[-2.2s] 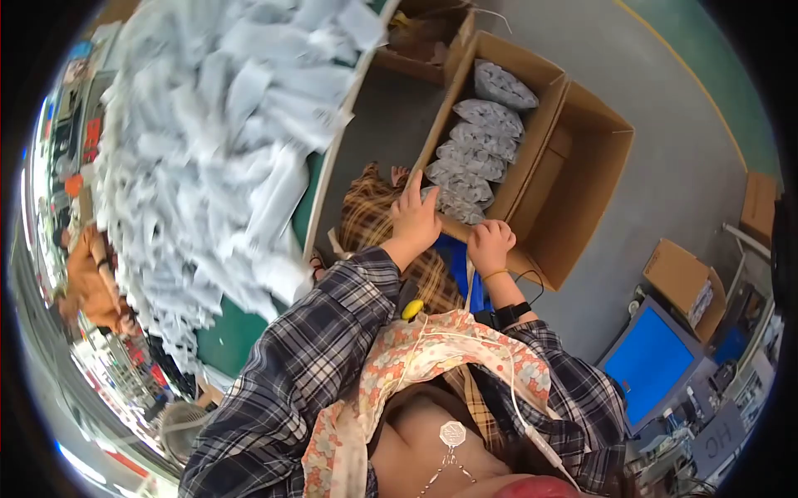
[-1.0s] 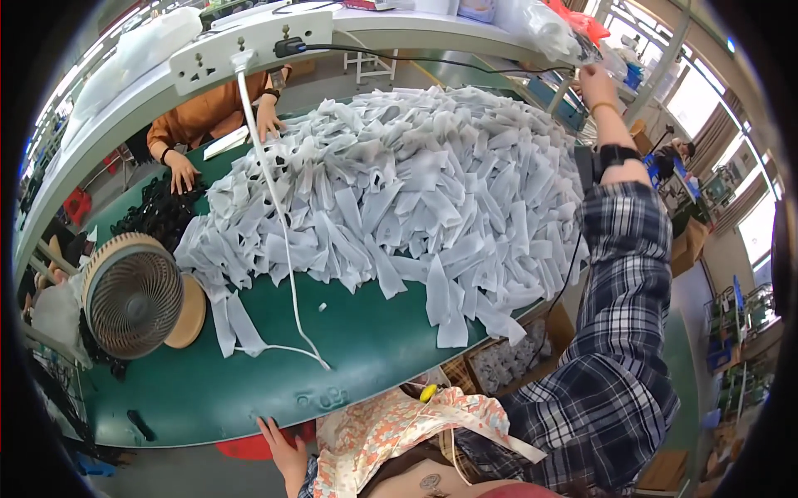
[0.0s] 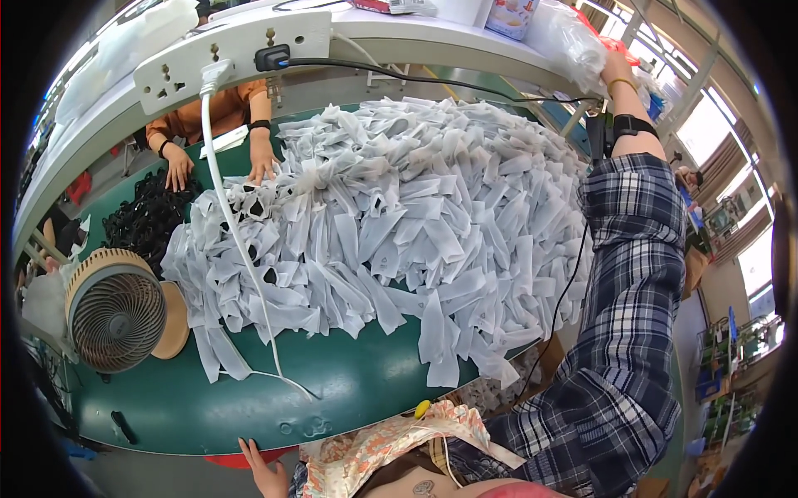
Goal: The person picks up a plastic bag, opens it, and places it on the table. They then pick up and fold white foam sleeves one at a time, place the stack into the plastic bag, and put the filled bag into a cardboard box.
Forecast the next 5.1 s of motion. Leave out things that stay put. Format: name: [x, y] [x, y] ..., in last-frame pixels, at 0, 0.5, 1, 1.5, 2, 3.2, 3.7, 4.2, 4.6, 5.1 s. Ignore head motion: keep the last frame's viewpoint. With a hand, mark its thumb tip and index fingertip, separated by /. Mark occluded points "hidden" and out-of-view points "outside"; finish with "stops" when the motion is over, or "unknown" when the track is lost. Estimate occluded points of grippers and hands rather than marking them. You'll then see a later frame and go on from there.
clear plastic bag: hidden [602, 54] [578, 108] [380, 352] [377, 361] [351, 410] [357, 424] [373, 404] [388, 432] [360, 395]
left hand: [273, 465]/[246, 438] [282, 461]/[245, 437] [275, 440]/[271, 431] [361, 398]/[368, 387] [361, 413]/[360, 407] [297, 430]/[298, 428] [269, 423]/[257, 420] [363, 424]/[360, 424] [371, 431]/[365, 433] [444, 485]/[428, 483]
right hand: [600, 60]/[597, 55] [625, 24]/[633, 30] [607, 182]/[596, 186] [384, 431]/[383, 428] [419, 392]/[414, 395] [417, 383]/[410, 382] [429, 389]/[444, 389] [417, 395]/[427, 388] [403, 440]/[397, 432] [362, 392]/[360, 366]

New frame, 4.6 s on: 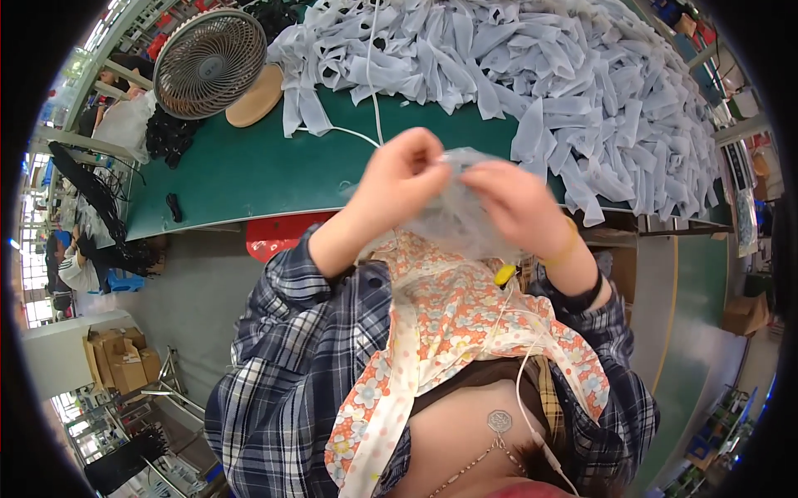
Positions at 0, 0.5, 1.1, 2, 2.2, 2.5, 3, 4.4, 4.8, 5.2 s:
clear plastic bag: [455, 205] [440, 160] [515, 173] [275, 195] [266, 167] [260, 159] stops
stack of white foam sleeves: hidden hidden hidden hidden hidden hidden hidden [380, 147] [393, 159] [405, 156]
left hand: [442, 165]/[435, 168] [496, 279]/[479, 270] [450, 299]/[442, 286] [226, 183]/[231, 180] [215, 161]/[220, 163] [207, 194]/[199, 197] [305, 220]/[291, 218] [389, 155]/[393, 154] [394, 169]/[388, 164] [405, 171]/[392, 159]
right hand: [472, 196]/[472, 174] [446, 135]/[452, 115] [514, 137]/[520, 93] [379, 210]/[367, 215] [419, 176]/[408, 178] [425, 100]/[421, 97] [384, 94]/[390, 67] [427, 139]/[426, 123] [433, 173]/[437, 157] [412, 180]/[417, 161]

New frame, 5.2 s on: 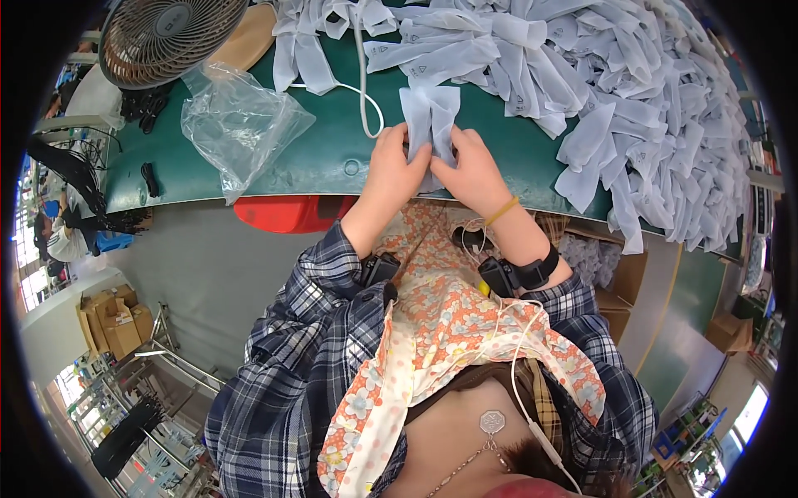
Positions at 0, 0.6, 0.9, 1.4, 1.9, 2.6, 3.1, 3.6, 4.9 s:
stack of white foam sleeves: [429, 127] [424, 132] [425, 133] [425, 125] [425, 126] [424, 119] [425, 118] [426, 118] [415, 204]
left hand: [427, 147]/[411, 128] [446, 166]/[440, 138] [446, 165]/[440, 137] [447, 170]/[453, 134] [447, 170]/[451, 137] [447, 171]/[455, 128] [447, 168]/[453, 125] [402, 151]/[396, 138] [231, 185]/[208, 199]
right hand: [436, 159]/[442, 135] [435, 75]/[436, 64] [476, 110]/[481, 85] [446, 81]/[445, 71] [440, 59]/[449, 37] [440, 53]/[442, 37] [484, 83]/[483, 63] [434, 147]/[464, 91] [482, 234]/[437, 175]

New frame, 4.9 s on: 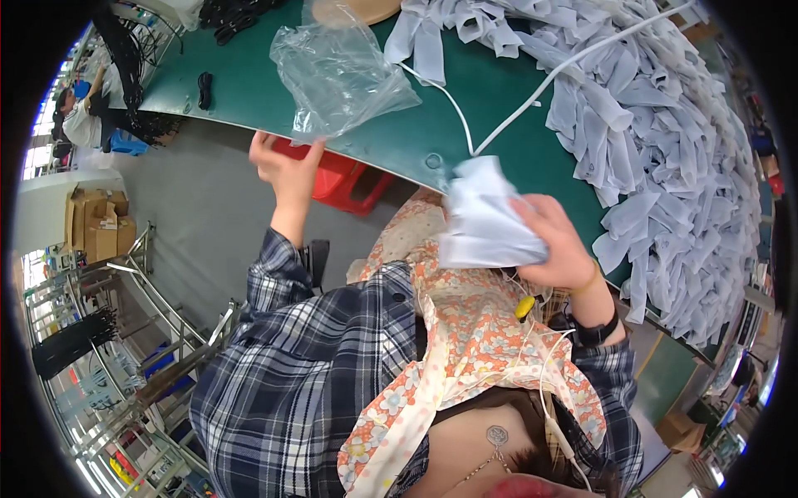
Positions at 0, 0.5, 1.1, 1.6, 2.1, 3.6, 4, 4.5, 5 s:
clear plastic bag: [339, 77] [334, 92] [326, 110] [320, 110] [325, 111] [329, 101] stops
stack of white foam sleeves: [486, 218] [376, 144] [343, 80] [340, 56] stops
stack of white foam sleeves: hidden hidden hidden hidden hidden [496, 164] [474, 159] [493, 162] [487, 155]
left hand: [306, 127]/[276, 130] [345, 115]/[342, 111] [305, 192]/[303, 187] [305, 218]/[309, 213] [325, 237]/[309, 219] [490, 196]/[490, 164] [474, 185]/[476, 165] [481, 177]/[471, 151] [490, 193]/[475, 148]
right hand: [526, 266]/[512, 200] [408, 183]/[404, 130] [350, 115]/[362, 71] [330, 90]/[333, 57] [522, 196]/[514, 204] [530, 177]/[525, 154] [542, 169]/[538, 143] [503, 163]/[515, 156] [543, 170]/[543, 153]

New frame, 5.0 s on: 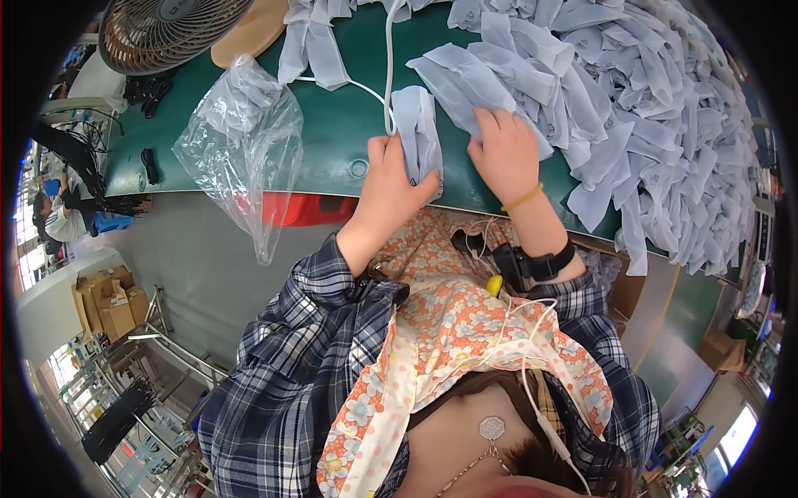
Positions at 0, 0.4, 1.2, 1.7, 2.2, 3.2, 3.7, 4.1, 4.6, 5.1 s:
left hand: [433, 176]/[403, 134] [429, 177]/[394, 139] [446, 187]/[452, 162] [443, 187]/[443, 164] [438, 187]/[436, 158] [447, 184]/[441, 148] [448, 184]/[453, 143] [448, 181]/[451, 141] [449, 184]/[453, 142] [403, 185]/[399, 163]
right hand: [487, 131]/[481, 113] [470, 118]/[471, 110] [469, 131]/[469, 108] [517, 105]/[525, 86] [443, 161]/[454, 134] [458, 154]/[472, 126] [461, 170]/[464, 144] [553, 139]/[560, 139] [491, 136]/[508, 111] [434, 174]/[467, 113]

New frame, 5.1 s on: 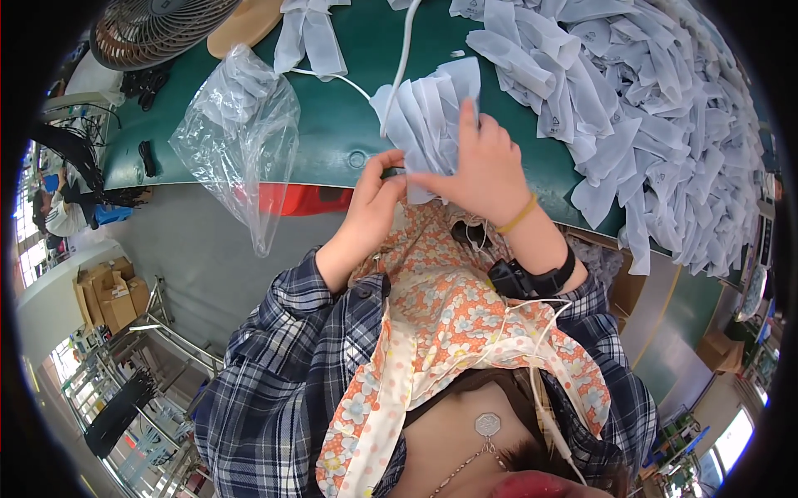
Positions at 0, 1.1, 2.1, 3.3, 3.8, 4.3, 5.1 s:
stack of white foam sleeves: [429, 122] [465, 170] [224, 143] [205, 130] stops
stack of white foam sleeves: hidden hidden hidden hidden [461, 95] [402, 110] [448, 129]
left hand: [400, 177]/[398, 153] [320, 199]/[284, 181] [231, 207]/[221, 213] [324, 241]/[312, 254] [453, 189]/[443, 183] [425, 122]/[423, 103] [446, 155]/[422, 125]
right hand: [433, 165]/[467, 103] [518, 211]/[489, 144] [257, 162]/[237, 120] [516, 59]/[524, 41] [502, 156]/[499, 128] [512, 172]/[490, 154] [447, 142]/[469, 114]

